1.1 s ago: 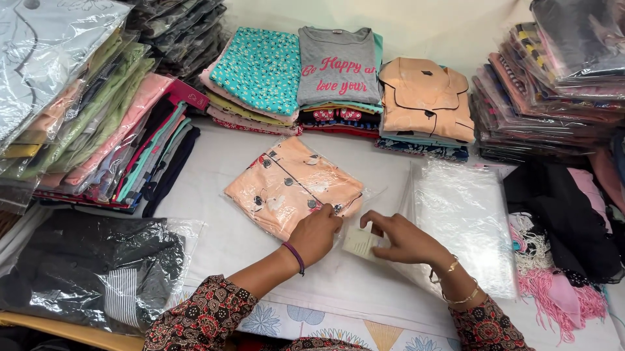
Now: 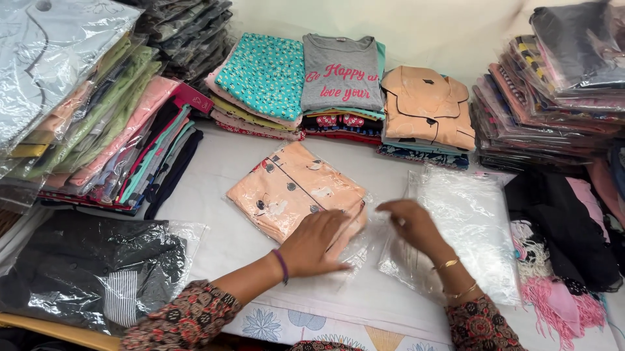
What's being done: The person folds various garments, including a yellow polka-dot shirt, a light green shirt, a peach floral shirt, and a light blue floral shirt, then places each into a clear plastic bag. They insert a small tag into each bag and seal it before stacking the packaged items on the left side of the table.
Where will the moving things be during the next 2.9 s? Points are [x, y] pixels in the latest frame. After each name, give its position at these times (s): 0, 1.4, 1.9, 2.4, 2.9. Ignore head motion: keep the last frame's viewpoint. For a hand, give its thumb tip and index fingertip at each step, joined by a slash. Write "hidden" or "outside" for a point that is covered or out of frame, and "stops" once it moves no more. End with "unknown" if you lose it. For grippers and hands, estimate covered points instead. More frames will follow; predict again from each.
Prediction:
peach floral shirt in clear plastic bag: [297, 198] [306, 207] [307, 204] [310, 159] [40, 46]
left hand: [347, 263]/[341, 219] [304, 270]/[300, 267] [349, 241]/[361, 224] [301, 140]/[322, 131] outside
right hand: [383, 222]/[374, 217] [369, 212]/[375, 210] [375, 206]/[379, 206] [383, 200]/[382, 197] [382, 201]/[381, 198]

